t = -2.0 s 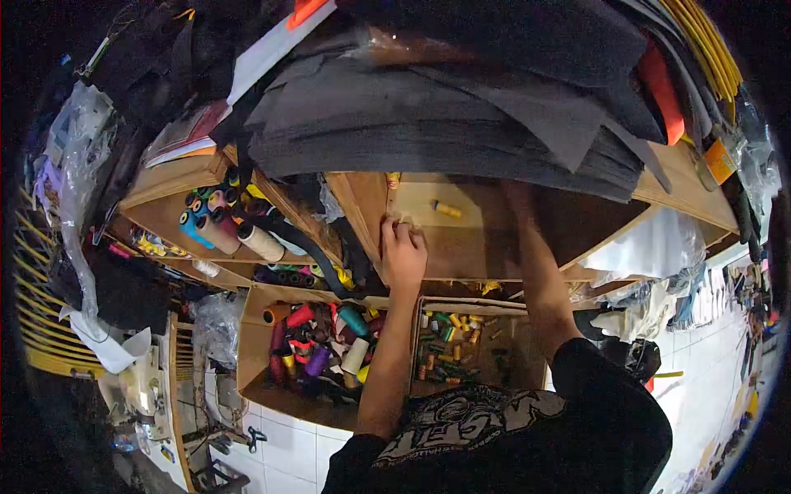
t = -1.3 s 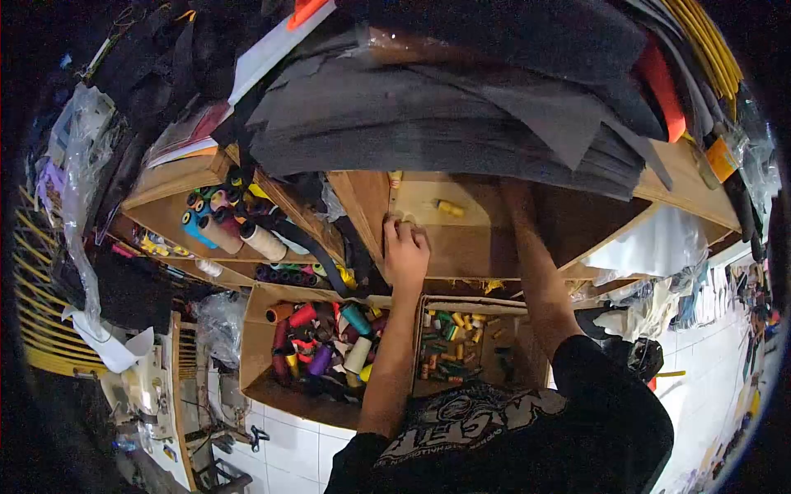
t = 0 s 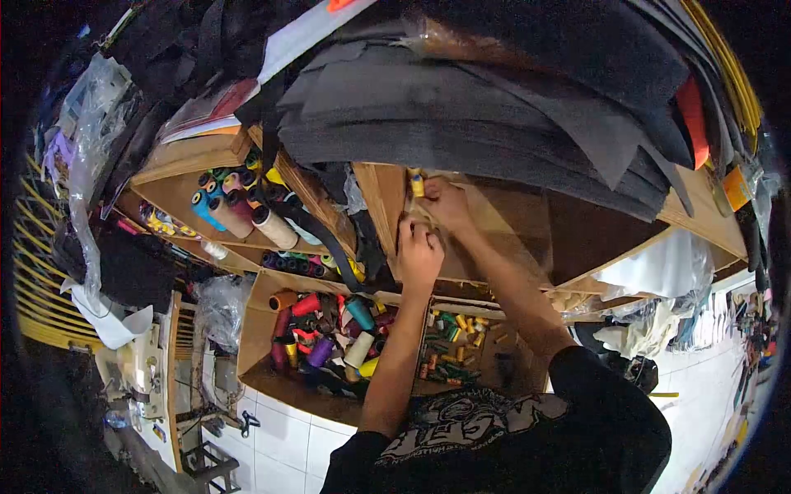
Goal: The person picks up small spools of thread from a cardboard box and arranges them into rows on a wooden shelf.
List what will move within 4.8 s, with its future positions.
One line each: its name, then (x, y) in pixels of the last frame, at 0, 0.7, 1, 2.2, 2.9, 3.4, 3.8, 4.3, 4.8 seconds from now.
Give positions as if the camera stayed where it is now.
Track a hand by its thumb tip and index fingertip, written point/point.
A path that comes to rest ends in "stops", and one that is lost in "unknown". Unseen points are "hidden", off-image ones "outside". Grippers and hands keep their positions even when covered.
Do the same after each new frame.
green thread spool with label: hidden hidden hidden hidden hidden hidden (487, 337) (468, 396) (484, 406)
bright green thread spool: hidden hidden hidden hidden hidden hidden hidden (434, 359) (412, 360)
left hand: (427, 233)/(424, 230) (424, 235)/(423, 229) (428, 240)/(429, 237) (436, 415)/(438, 415) (431, 412)/(431, 411) (428, 405)/(429, 404) (446, 368)/(445, 358) (446, 375)/(456, 348) (430, 371)/(437, 349)
right hand: (418, 198)/(425, 187) (429, 193)/(435, 186) (472, 325)/(469, 322) (436, 330)/(448, 325) (435, 311)/(446, 312) (444, 317)/(440, 322) (473, 332)/(464, 334) (467, 369)/(452, 354) (491, 370)/(478, 356)

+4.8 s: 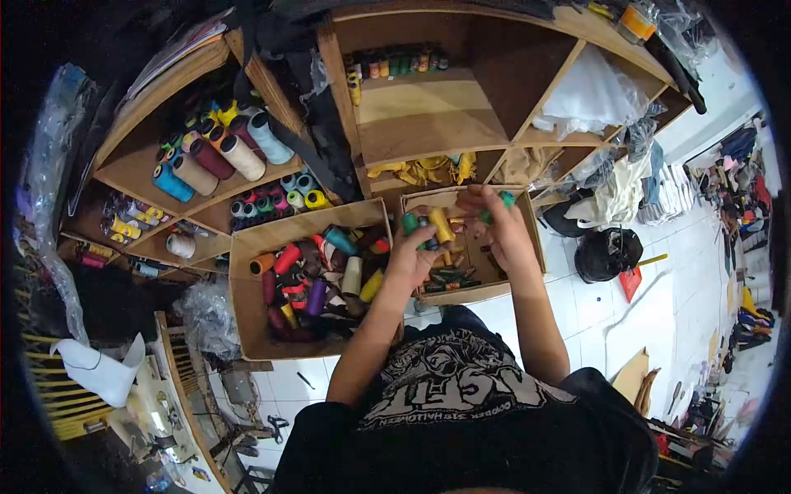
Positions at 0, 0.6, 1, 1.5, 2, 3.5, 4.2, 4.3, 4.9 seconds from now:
green thread spool with label: (498, 206) (468, 138) (428, 123) (416, 114) (366, 73) stops
golden yellow thread spool: (440, 225) (420, 203) (388, 211) (388, 213) (385, 218) (403, 168) (416, 155) (413, 155) (370, 77)
grey-blue thread spool: (428, 237) (417, 203) (387, 204) (387, 205) (384, 208) (406, 146) (423, 143) (419, 143) (392, 161)
bright green thread spool: (410, 225) (394, 213) (364, 226) (364, 228) (362, 233) (377, 179) (392, 171) (390, 172) (369, 187)
left hand: (431, 227)/(429, 207) (415, 211)/(405, 195) (387, 220)/(373, 206) (387, 222)/(372, 207) (385, 227)/(370, 213) (405, 171)/(375, 147) (417, 166)/(387, 138) (413, 165)/(383, 139) (392, 179)/(372, 158)
right hand: (487, 188)/(469, 190) (473, 142)/(460, 131) (434, 134)/(432, 118) (428, 114)/(419, 103) (366, 63)/(369, 44) (417, 158)/(401, 149) (421, 155)/(410, 142) (418, 148)/(409, 133) (368, 72)/(377, 60)

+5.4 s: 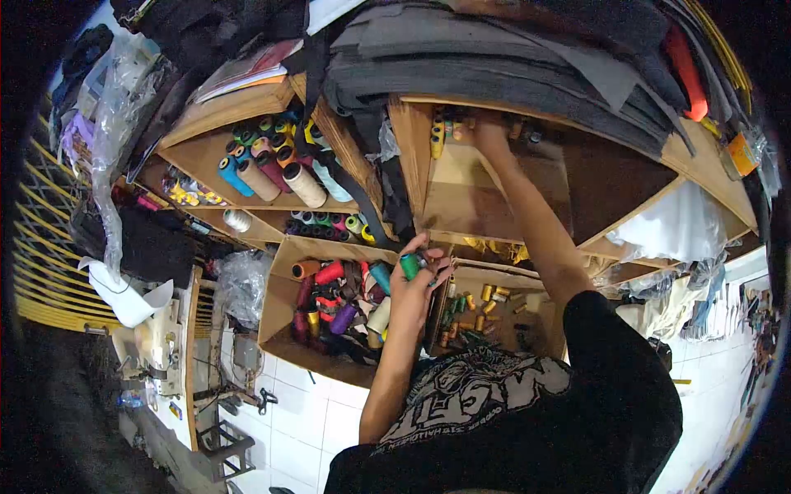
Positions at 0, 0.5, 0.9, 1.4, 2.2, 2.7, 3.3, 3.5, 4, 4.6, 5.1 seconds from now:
grey-blue thread spool: (425, 266) (433, 259) (453, 255) (482, 154) (481, 132) (471, 131) stops
bright green thread spool: (410, 267) (411, 259) (422, 259) (430, 262) (430, 262) (429, 261) (456, 244) (485, 157) (485, 134) stops
left hand: (433, 268)/(422, 237) (428, 259)/(410, 216) (440, 259)/(428, 216) (452, 257)/(449, 247) (443, 258)/(441, 249) (442, 259)/(440, 250) (466, 256)/(443, 219) (471, 266)/(437, 229) (456, 267)/(425, 236) (455, 275)/(435, 243) (461, 290)/(455, 264)
right hand: (461, 125)/(469, 114) (442, 264)/(436, 242) (459, 257)/(453, 238) (478, 164)/(484, 145) (477, 136)/(480, 117) (474, 132)/(471, 115) (461, 240)/(458, 227) (487, 160)/(490, 147) (477, 138)/(484, 122) (479, 134)/(488, 136) (493, 155)/(499, 153)

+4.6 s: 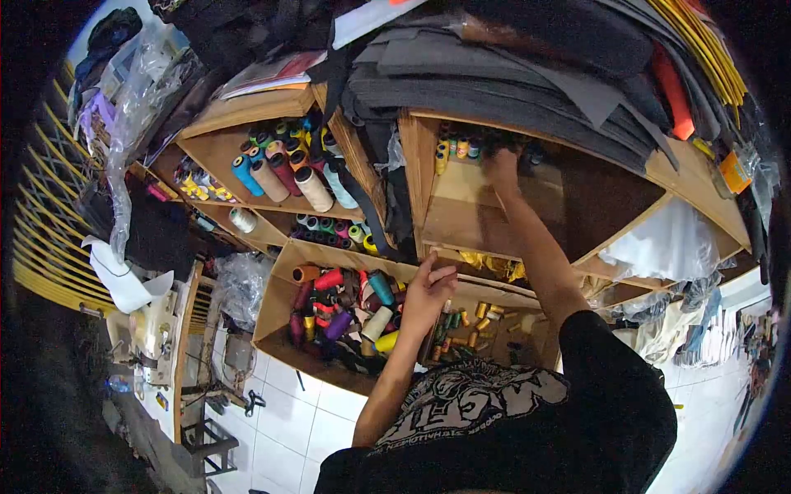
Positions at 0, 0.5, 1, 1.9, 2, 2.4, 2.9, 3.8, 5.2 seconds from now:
bunch of green and yellow spools: hidden hidden (476, 352) (464, 360) (465, 362) (471, 353) (472, 350) (488, 319) (520, 218)
left hand: (451, 284)/(433, 254) (456, 299)/(451, 275) (472, 320)/(468, 313) (454, 368)/(455, 357) (456, 367)/(456, 355) (466, 351)/(461, 344) (461, 327)/(467, 332) (482, 287)/(493, 291) (511, 226)/(506, 198)
right hand: (482, 154)/(491, 156) (493, 173)/(499, 172) (489, 341)/(491, 340) (462, 363)/(462, 348) (463, 361)/(464, 350) (471, 346)/(469, 350) (471, 352)/(470, 343) (480, 323)/(491, 300) (526, 230)/(535, 202)

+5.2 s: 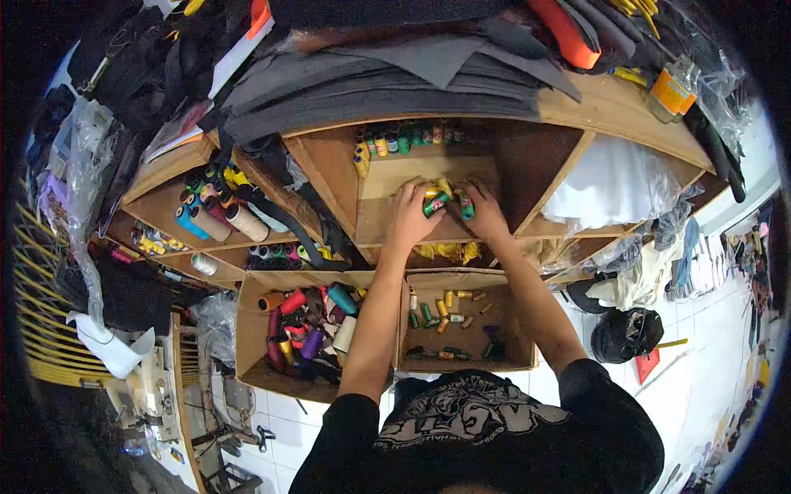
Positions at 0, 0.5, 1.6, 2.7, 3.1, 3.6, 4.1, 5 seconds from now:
dark green thread spool: (466, 206) (466, 203) (480, 199) (428, 144) (421, 145) (412, 144) stops
green thread spool with label: (435, 205) (437, 205) hidden (435, 206) (435, 206) (435, 206) (435, 206) (424, 180)
left hand: (440, 210)/(428, 183) (447, 211)/(429, 176) (479, 214)/(465, 199) (383, 202)/(378, 190) stops
right hand: (459, 210)/(462, 180) (466, 216)/(470, 179) (475, 204)/(487, 179) (414, 147)/(426, 144) (414, 149)/(422, 144) (426, 183)/(427, 174) (441, 209)/(435, 193) (435, 181)/(434, 166)

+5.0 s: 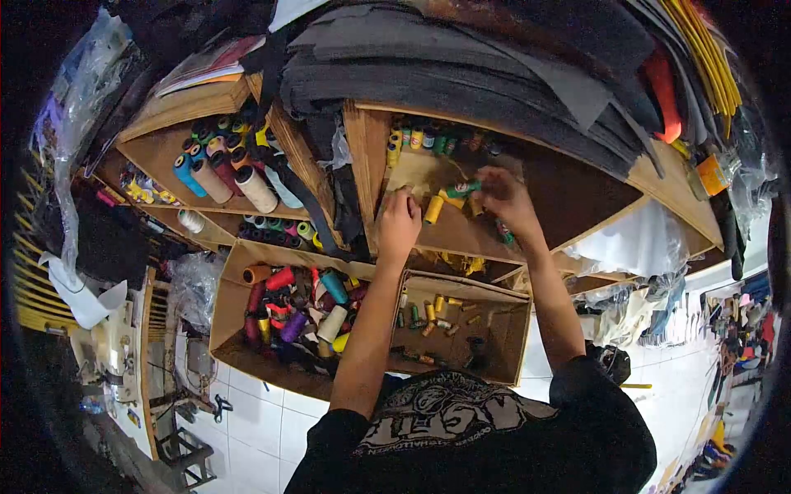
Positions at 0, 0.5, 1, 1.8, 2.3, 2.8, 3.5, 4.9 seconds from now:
green thread spool with label: (465, 189) (478, 158) (468, 148) stops
mustard yellow thread spool: (476, 205) (476, 205) (476, 205) (476, 205) (478, 206) (474, 147) stops
mustard yellow thread spool: hidden (485, 193) (485, 193) (485, 193) (485, 193) (485, 193) (485, 193) (485, 154)
right hand: (477, 193)/(478, 177) (481, 163)/(479, 144) (480, 142)/(479, 127) (469, 156)/(475, 139) (470, 201)/(472, 188) (478, 145)/(486, 136) (480, 157)/(494, 139) (491, 157)/(498, 149)

